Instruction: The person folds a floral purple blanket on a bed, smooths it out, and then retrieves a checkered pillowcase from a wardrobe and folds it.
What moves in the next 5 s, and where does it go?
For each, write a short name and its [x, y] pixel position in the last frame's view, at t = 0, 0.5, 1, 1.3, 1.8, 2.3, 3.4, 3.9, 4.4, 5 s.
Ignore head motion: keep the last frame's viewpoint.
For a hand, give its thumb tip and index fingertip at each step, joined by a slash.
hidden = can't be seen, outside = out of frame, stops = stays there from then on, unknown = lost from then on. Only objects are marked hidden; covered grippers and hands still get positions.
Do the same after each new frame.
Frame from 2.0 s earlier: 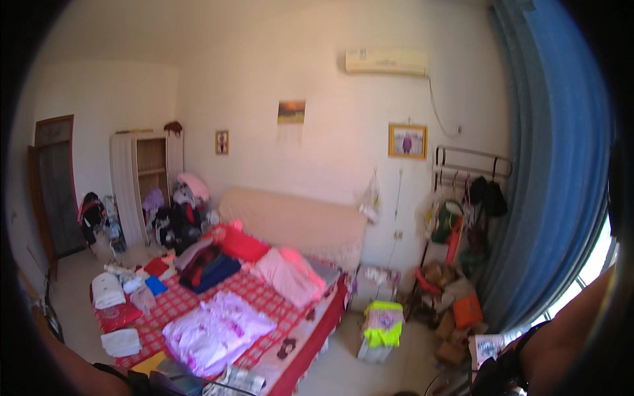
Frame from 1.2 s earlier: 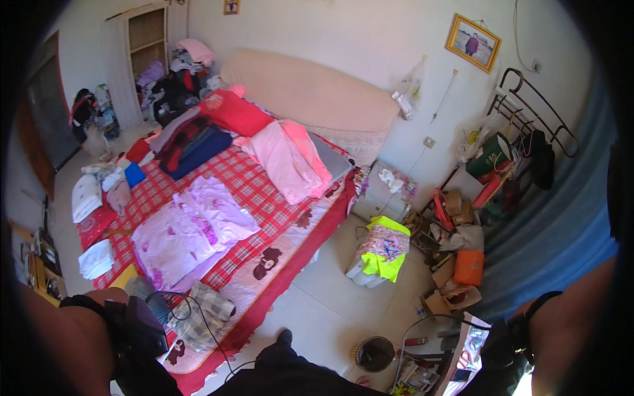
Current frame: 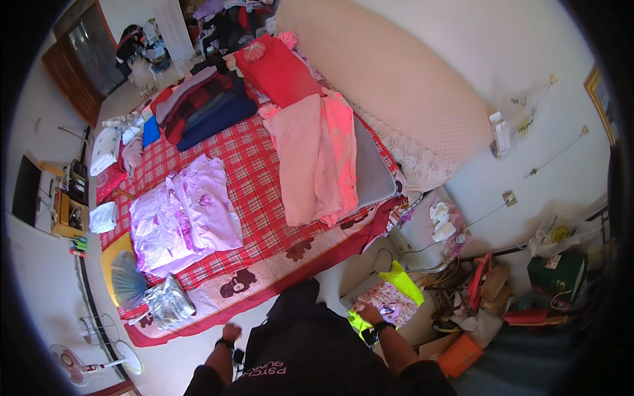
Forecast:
light pink cloth: [304, 160] [304, 160] [304, 160] [302, 151] [298, 160] [296, 157] [289, 169] [274, 188] [281, 189] [273, 182]
left hand: [243, 330]/[240, 330] [268, 223]/[269, 225] [312, 196]/[301, 194] [324, 168]/[297, 162] [321, 177]/[291, 171] [320, 174]/[294, 166] [248, 166]/[241, 152] [190, 155]/[179, 158] [246, 230]/[245, 239] [253, 228]/[251, 231]
right hand: [358, 311]/[363, 306] [394, 251]/[393, 251] [371, 206]/[372, 205] [345, 171]/[351, 178] [347, 174]/[353, 177] stops

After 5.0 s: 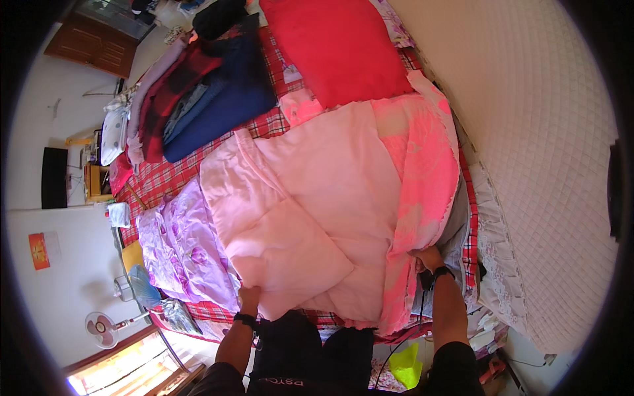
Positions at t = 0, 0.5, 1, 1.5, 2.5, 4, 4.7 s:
light pink cloth: [302, 213] [306, 212] [300, 205] [304, 217] [297, 265] [263, 299] [261, 301]
left hand: [259, 286]/[259, 284] [253, 293]/[249, 288] [258, 283]/[254, 274] [259, 300]/[259, 294] [272, 325]/[257, 305] [269, 328]/[274, 322] [269, 296]/[273, 293]
right hand: [411, 252]/[418, 260] [409, 252]/[416, 262] [404, 251]/[413, 259] [411, 246]/[419, 257] [350, 329]/[353, 322] [277, 357]/[280, 345] [273, 379]/[280, 374]

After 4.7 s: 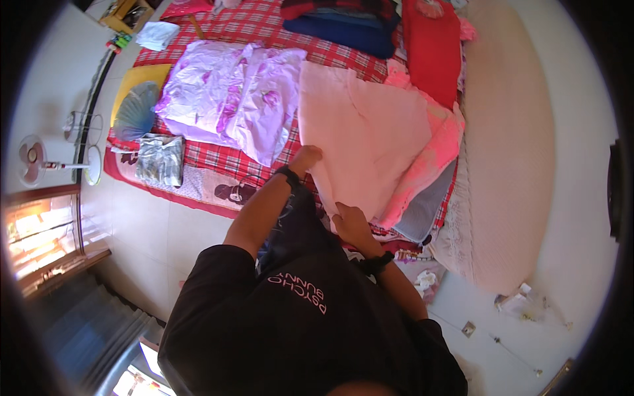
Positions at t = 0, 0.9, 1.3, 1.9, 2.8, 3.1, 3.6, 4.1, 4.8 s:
light pink cloth: [360, 141] [357, 199] [371, 162] [500, 140] [359, 220] [398, 217] [464, 142] [493, 106] [348, 161]
left hand: [317, 158]/[321, 158] [274, 116]/[278, 117] [252, 7]/[258, 5] outside [219, 128]/[226, 118] [226, 82]/[234, 74] outside unknown
right hand: [336, 213]/[341, 211] [403, 301]/[400, 292] [462, 235]/[461, 223] [550, 255]/[556, 244] [452, 283]/[450, 275] [486, 265]/[485, 257] [563, 187]/[568, 178] unknown

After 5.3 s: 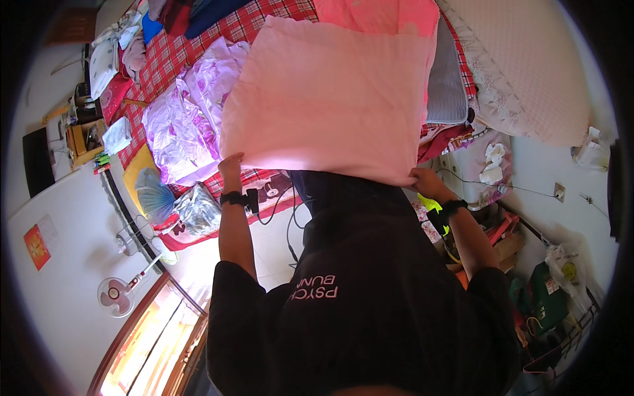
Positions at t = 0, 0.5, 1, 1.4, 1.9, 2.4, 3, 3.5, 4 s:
light pink cloth: [329, 101] [341, 91] [346, 73] [336, 72] [336, 76] [331, 69] [326, 93] [377, 37] [386, 43]
left hand: [235, 156]/[241, 152] [227, 126]/[230, 125] [245, 39]/[240, 34] [293, 61]/[286, 50] [266, 111]/[258, 121] [261, 84]/[263, 87] [254, 64]/[248, 63] outside [304, 15]/[300, 14]
right hand: [409, 184]/[411, 179] [417, 168]/[414, 161] [435, 77]/[435, 77] [413, 79]/[422, 79] [410, 91]/[412, 92] [412, 91]/[412, 92] [402, 153]/[401, 153] [428, 148]/[420, 144] [410, 116]/[406, 114]

